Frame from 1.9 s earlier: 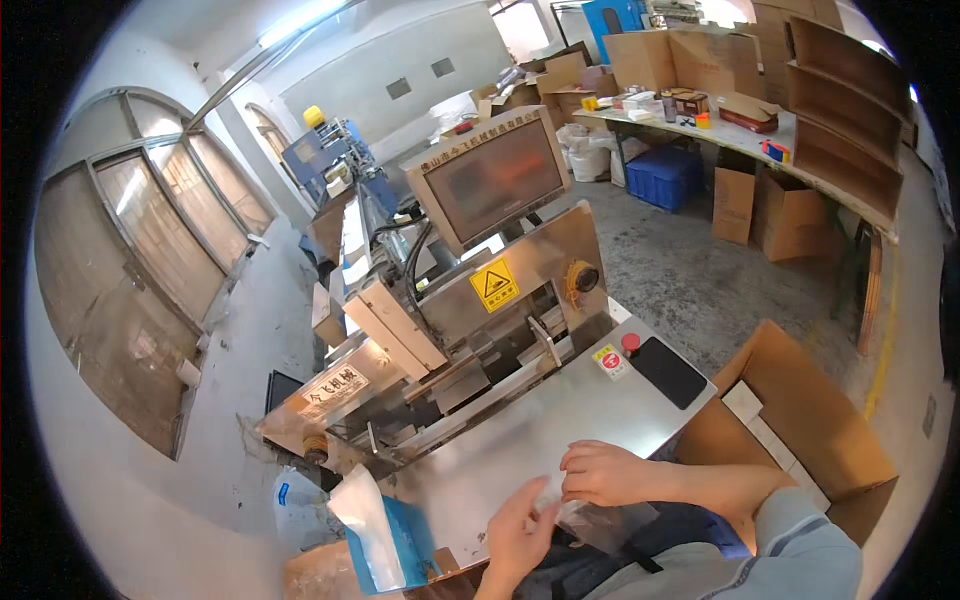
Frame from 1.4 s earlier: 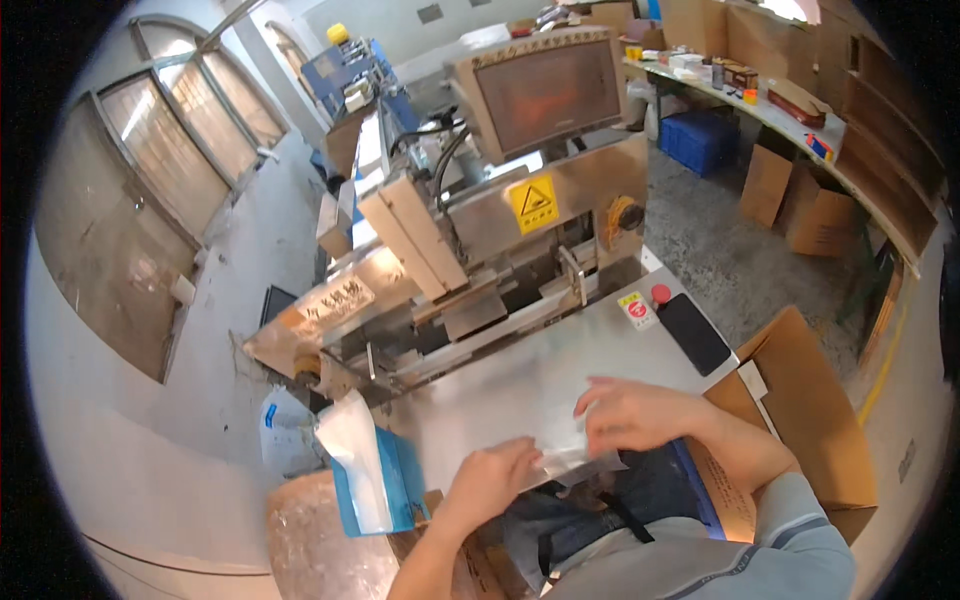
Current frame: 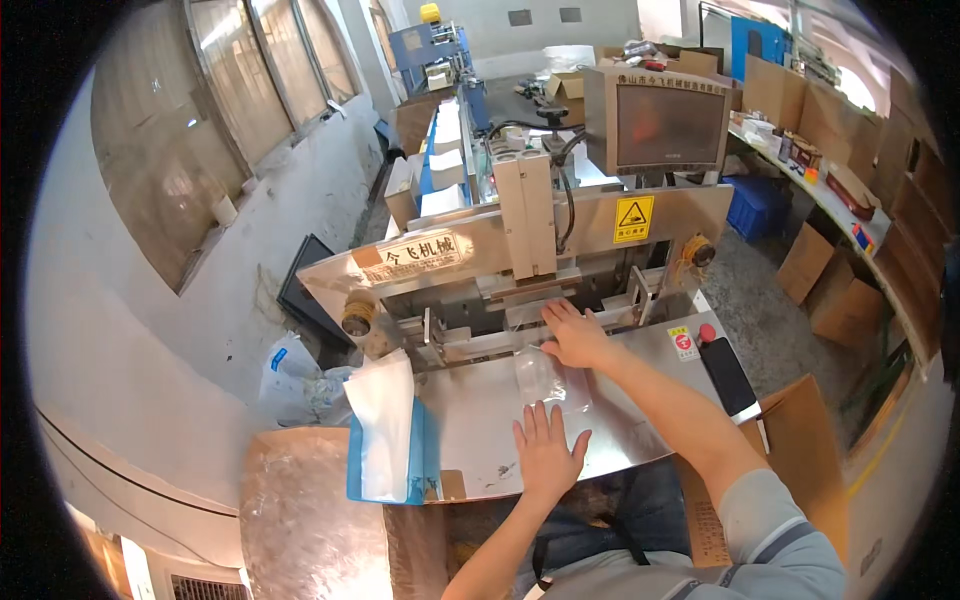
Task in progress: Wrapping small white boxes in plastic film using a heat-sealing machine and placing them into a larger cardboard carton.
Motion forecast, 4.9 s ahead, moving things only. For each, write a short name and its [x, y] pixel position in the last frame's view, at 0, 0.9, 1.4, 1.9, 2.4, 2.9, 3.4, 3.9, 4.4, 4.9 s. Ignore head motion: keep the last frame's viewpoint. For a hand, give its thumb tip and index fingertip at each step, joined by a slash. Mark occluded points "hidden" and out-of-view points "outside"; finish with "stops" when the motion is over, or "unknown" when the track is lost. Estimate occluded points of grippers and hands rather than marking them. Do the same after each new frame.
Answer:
small white box: hidden [554, 362] [554, 362] [552, 360] [614, 370] [754, 412] [817, 438] [746, 488] [753, 486] hidden
left hand: [591, 434]/[560, 409] [572, 433]/[527, 412] [549, 422]/[515, 405] [527, 369]/[517, 372] [593, 386]/[583, 386] [664, 414]/[660, 376] [692, 447]/[692, 442] [443, 451]/[434, 439] [274, 454]/[271, 454] [354, 418]/[342, 416]
right hand: [552, 350]/[552, 311] [547, 313]/[549, 292] [601, 378]/[607, 350] [574, 382]/[584, 349] [635, 404]/[642, 366] [765, 425]/[758, 403] [832, 450]/[822, 444] [754, 490]/[749, 503] [754, 507]/[754, 505] [780, 448]/[777, 444]

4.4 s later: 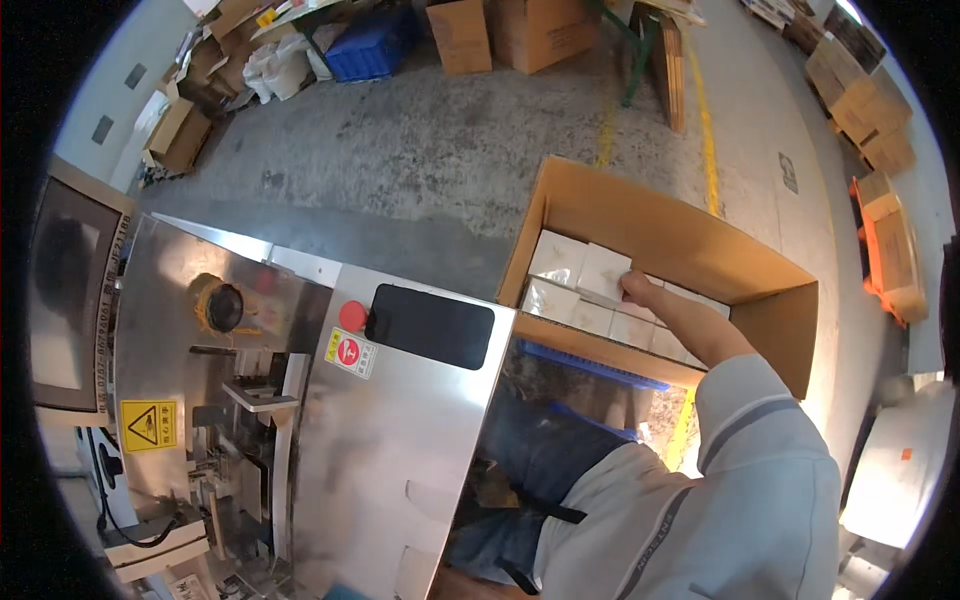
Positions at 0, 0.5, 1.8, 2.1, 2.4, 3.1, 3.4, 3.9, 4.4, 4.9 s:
clear plastic bag: hidden hidden outside [473, 581] [433, 554] [331, 517] [324, 527] [321, 523] [316, 523] [307, 506]
left hand: outside outside [386, 595]/[396, 593] [439, 587]/[425, 576] [422, 589]/[415, 580] [278, 504]/[281, 501] [268, 497]/[251, 495] [405, 523]/[363, 529] [407, 527]/[369, 533] [389, 554]/[352, 577]
right hand: [624, 290]/[623, 288] [585, 269]/[578, 260] outside/[413, 593] [448, 572]/[437, 560] [442, 532]/[436, 520] [285, 453]/[287, 447] [285, 487]/[262, 475] [293, 486]/[258, 469] [272, 486]/[246, 467] [260, 488]/[240, 464]

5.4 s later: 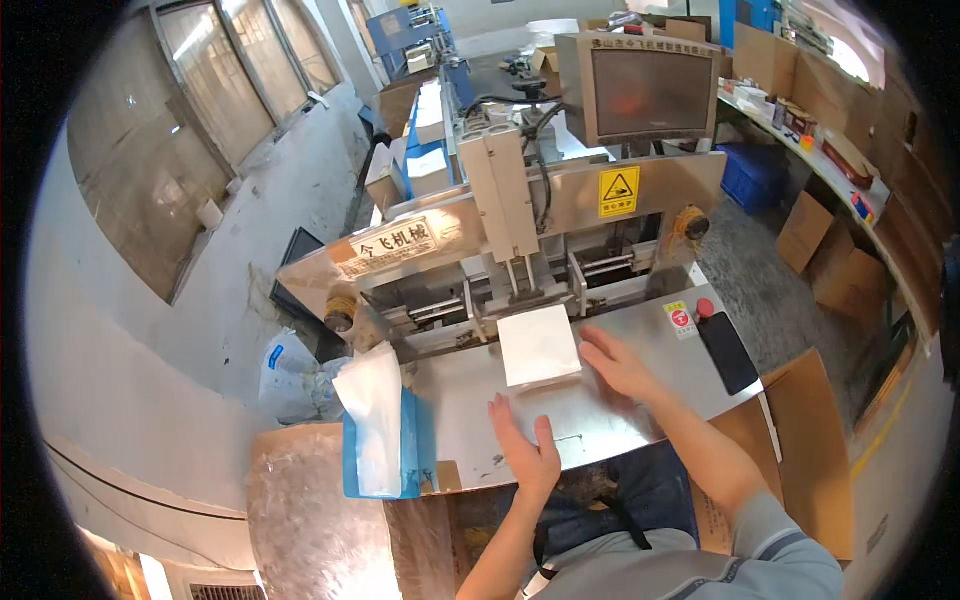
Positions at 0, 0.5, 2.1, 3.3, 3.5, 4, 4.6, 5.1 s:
small white box: [538, 348] [537, 342] [574, 438] [716, 471] [723, 471] hidden hidden hidden
clear plastic bag: hidden hidden hidden hidden hidden hidden [354, 367] [599, 478]
left hand: [547, 420]/[507, 400] [519, 351]/[512, 350] [550, 440]/[537, 412] [613, 421]/[599, 390] [622, 422]/[610, 392] [361, 376]/[322, 366] [349, 386]/[349, 378] [582, 469]/[581, 463]
right hand: [587, 347]/[589, 328] [560, 349]/[572, 327] [631, 483]/[627, 457] [720, 483]/[713, 492] [752, 470]/[742, 475] [788, 430]/[789, 419] [712, 408]/[712, 378] [611, 463]/[616, 453]

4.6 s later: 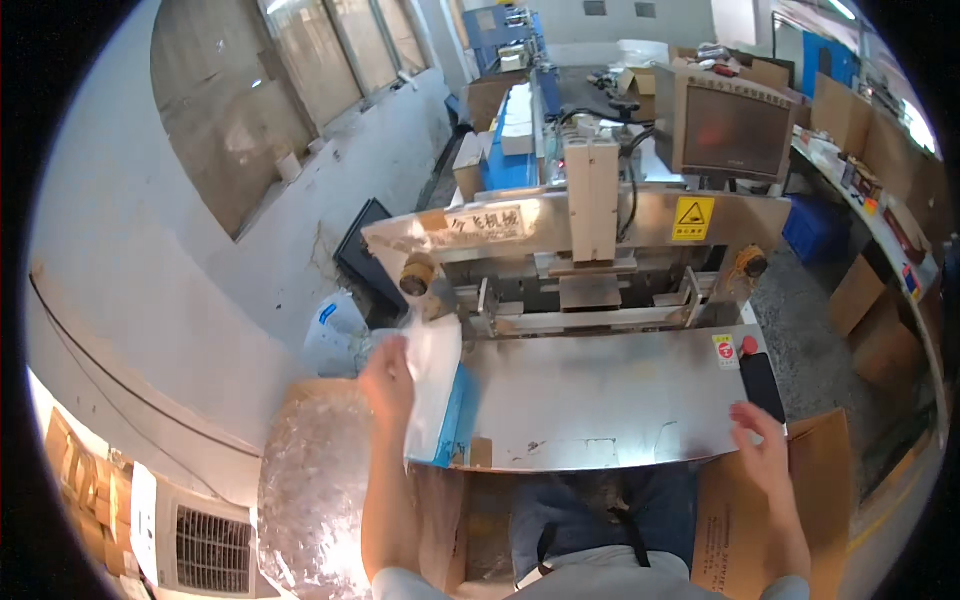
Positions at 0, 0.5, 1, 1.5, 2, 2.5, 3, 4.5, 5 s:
clear plastic bag: [415, 333] [623, 476] [631, 481] [629, 451] [586, 364] [591, 346] [587, 356] hidden hidden
left hand: [407, 349]/[408, 343] [611, 463]/[610, 459] [608, 457]/[612, 434] [596, 451]/[589, 447] [573, 326]/[558, 337] [600, 367]/[585, 335] [622, 422]/[596, 391] [565, 393]/[544, 377] [570, 353]/[565, 357]
right hand: [737, 435]/[741, 406] [637, 465]/[643, 457] [641, 477]/[648, 468] [664, 455]/[668, 448] [624, 330]/[626, 329] [602, 335]/[604, 303] [594, 328]/[600, 298] [636, 377]/[649, 356] [619, 372]/[630, 348]

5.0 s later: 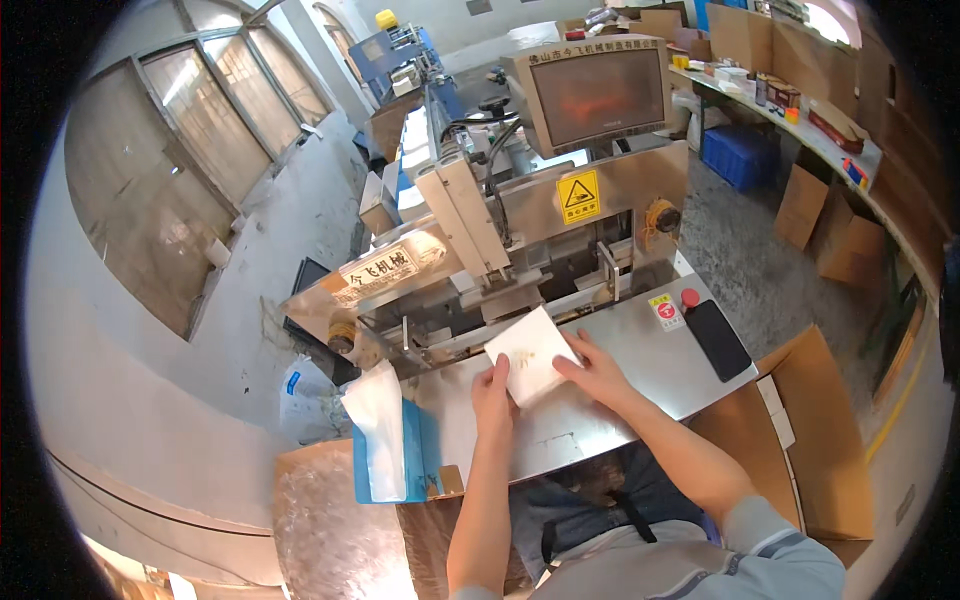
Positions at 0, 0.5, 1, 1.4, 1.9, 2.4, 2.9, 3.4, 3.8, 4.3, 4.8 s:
small white box: [533, 357] [725, 365] [782, 491] [755, 492] hidden hidden hidden hidden hidden hidden hidden
clear plastic bag: hidden hidden hidden hidden hidden [376, 375] [547, 492] [588, 478] [572, 441] [532, 353] [525, 348]
left hand: [507, 360]/[507, 363] [515, 335]/[522, 339] [482, 351]/[480, 340] [350, 435]/[349, 419] [359, 418]/[349, 417] [382, 406]/[380, 396] [551, 435]/[551, 436] [581, 458]/[582, 442] [536, 426]/[530, 421] [499, 308]/[496, 311] [562, 376]/[537, 350]
right hand: [559, 366]/[568, 337] [752, 371]/[762, 345] [792, 482]/[786, 491] [743, 516]/[745, 522] [780, 401]/[778, 391] [701, 386]/[699, 351] [571, 425]/[584, 422] [602, 452]/[604, 439] [619, 415]/[619, 414] [556, 303]/[558, 303] [538, 332]/[530, 299]

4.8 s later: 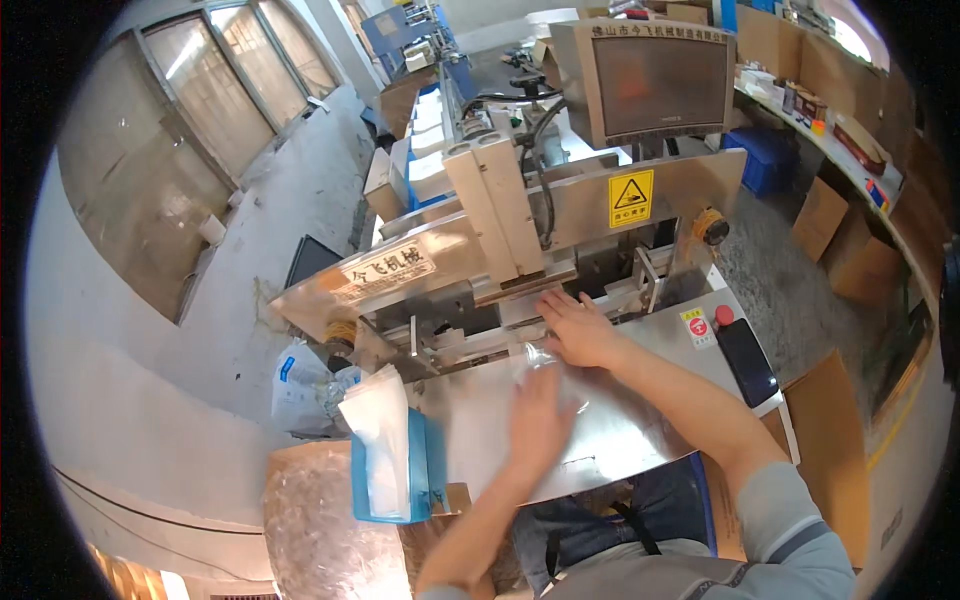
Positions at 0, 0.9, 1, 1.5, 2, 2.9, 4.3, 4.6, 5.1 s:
small white box: hidden hidden hidden [545, 367] [545, 367] [674, 354] [789, 470] hidden hidden
left hand: [581, 394]/[555, 363] [597, 442]/[558, 415] [594, 442]/[548, 415] [568, 441]/[513, 422] [516, 387]/[495, 378] [617, 377]/[609, 374] [368, 414]/[366, 407] [353, 420]/[340, 418] [429, 446]/[427, 432]
right hand: [555, 342]/[548, 304] [543, 317]/[539, 287] [540, 313]/[539, 287] [568, 324]/[574, 293] [595, 382]/[607, 352] [688, 363]/[712, 335] [778, 484]/[778, 491] [801, 423]/[798, 415] [700, 421]/[706, 374]

